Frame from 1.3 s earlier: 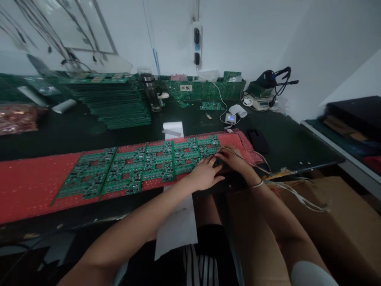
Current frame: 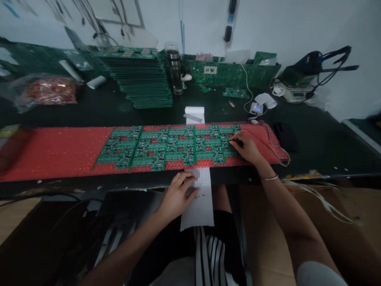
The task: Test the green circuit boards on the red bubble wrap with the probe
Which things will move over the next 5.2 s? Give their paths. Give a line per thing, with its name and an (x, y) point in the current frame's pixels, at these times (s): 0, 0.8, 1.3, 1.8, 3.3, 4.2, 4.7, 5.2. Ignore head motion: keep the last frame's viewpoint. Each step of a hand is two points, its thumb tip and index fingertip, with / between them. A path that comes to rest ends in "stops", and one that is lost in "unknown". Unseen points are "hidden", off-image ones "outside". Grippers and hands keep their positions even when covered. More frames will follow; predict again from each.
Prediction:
test probe with thin cable: (232, 140) (231, 140) (234, 137) (233, 138) (210, 123) stops
left hand: (197, 188)/(198, 181) (202, 184)/(204, 187) (219, 143)/(220, 146) (220, 134)/(223, 138) (206, 185)/(205, 178) (204, 185)/(207, 184) (202, 171)/(204, 175) unknown
right hand: (230, 142)/(230, 142) (231, 142)/(230, 143) (234, 140)/(232, 141) (234, 139)/(231, 141) (208, 123)/(211, 127) stops

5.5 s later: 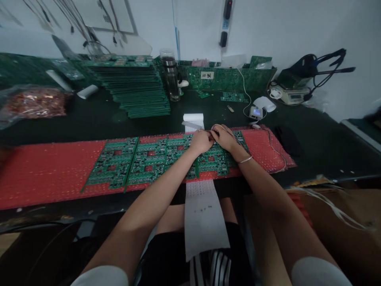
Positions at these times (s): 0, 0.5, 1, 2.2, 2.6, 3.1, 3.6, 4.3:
test probe with thin cable: (213, 130) (217, 135) (220, 155) (219, 155) (219, 154) (219, 155) (216, 148) (207, 152)
left hand: (212, 140)/(212, 141) (213, 150)/(214, 145) (208, 165)/(210, 162) (217, 179)/(220, 182) (219, 167)/(220, 169) (221, 175)/(223, 171) (223, 188)/(223, 172) (201, 208)/(197, 193)
right hand: (212, 131)/(211, 133) (216, 137)/(217, 138) (217, 156)/(218, 157) (217, 156)/(217, 157) (218, 156)/(217, 158) (217, 156)/(217, 158) (215, 150)/(213, 152) (207, 155)/(205, 158)

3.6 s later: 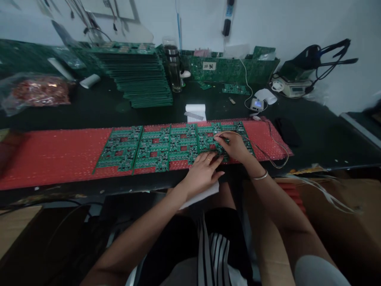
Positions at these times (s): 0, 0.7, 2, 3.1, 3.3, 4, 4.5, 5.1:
test probe with thin cable: (216, 136) (207, 140) (209, 140) (209, 139) (209, 140) (207, 123) (186, 121) (186, 122)
left hand: (222, 172)/(223, 159) (202, 189)/(198, 177) (190, 187)/(193, 184) (199, 135)/(202, 139) (200, 136)/(203, 139) (205, 145)/(205, 142) (200, 193)/(200, 179) (194, 188)/(195, 180)
right hand: (215, 138)/(214, 140) (208, 143)/(206, 145) (209, 143)/(208, 145) (209, 142)/(207, 145) (209, 143)/(207, 145) (205, 123)/(207, 128) (184, 122)/(189, 126) (185, 123)/(189, 126)

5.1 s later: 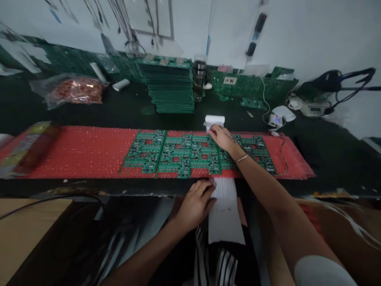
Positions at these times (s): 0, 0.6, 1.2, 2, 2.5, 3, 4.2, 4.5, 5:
test probe with thin cable: (209, 130) (210, 131) (210, 131) (210, 130) (210, 131) (211, 131) (212, 129) (212, 128) (221, 125)
left hand: (215, 199)/(217, 190) (217, 200)/(219, 194) (213, 199)/(220, 196) (218, 198)/(222, 191) (217, 205)/(224, 197) (215, 199)/(219, 196) (208, 142)/(209, 134) (208, 142)/(210, 133) (207, 147)/(213, 141)
right hand: (207, 131)/(210, 135) (208, 131)/(211, 134) (209, 131)/(211, 134) (209, 131)/(211, 133) (209, 131)/(211, 134) (210, 131)/(211, 134) (211, 129)/(212, 132) (211, 129)/(211, 132) (220, 126)/(220, 131)

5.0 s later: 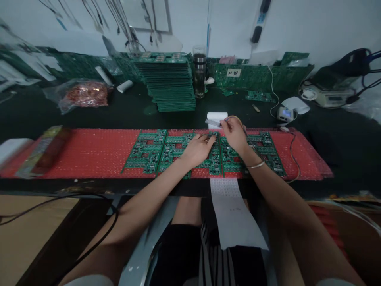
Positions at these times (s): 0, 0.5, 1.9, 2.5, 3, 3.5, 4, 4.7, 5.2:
test probe with thin cable: (222, 122) (212, 154) (211, 153) (220, 147) (232, 147) stops
left hand: (208, 146)/(215, 139) (203, 153)/(204, 144) (212, 167)/(214, 167) (218, 180)/(218, 169) (226, 193)/(221, 172) (226, 202)/(227, 195) (224, 200)/(229, 195) (222, 203)/(228, 194) (221, 199)/(226, 196)
right hand: (221, 122)/(222, 128) (211, 154)/(212, 156) (211, 153)/(211, 156) (218, 150)/(219, 151) (233, 149)/(232, 151) stops

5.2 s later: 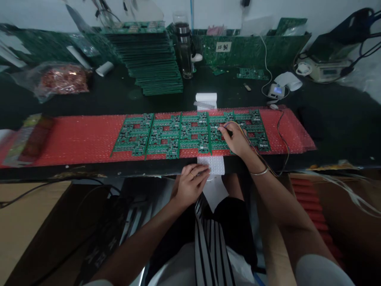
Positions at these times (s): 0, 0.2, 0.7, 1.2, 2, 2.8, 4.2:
test probe with thin cable: (221, 127) (222, 127) (221, 127) (222, 127) (189, 126) (188, 131) (188, 130)
left hand: (208, 175)/(212, 172) (207, 176)/(211, 176) (210, 177)/(213, 173) (210, 176)/(213, 175) (174, 147)/(172, 138) (172, 140)/(172, 130) (186, 128)/(192, 121)
right hand: (221, 128)/(221, 130) (221, 128)/(221, 131) (221, 128)/(221, 130) (221, 128)/(222, 131) (187, 128)/(189, 130) (185, 133)/(188, 135) (185, 133)/(188, 134)

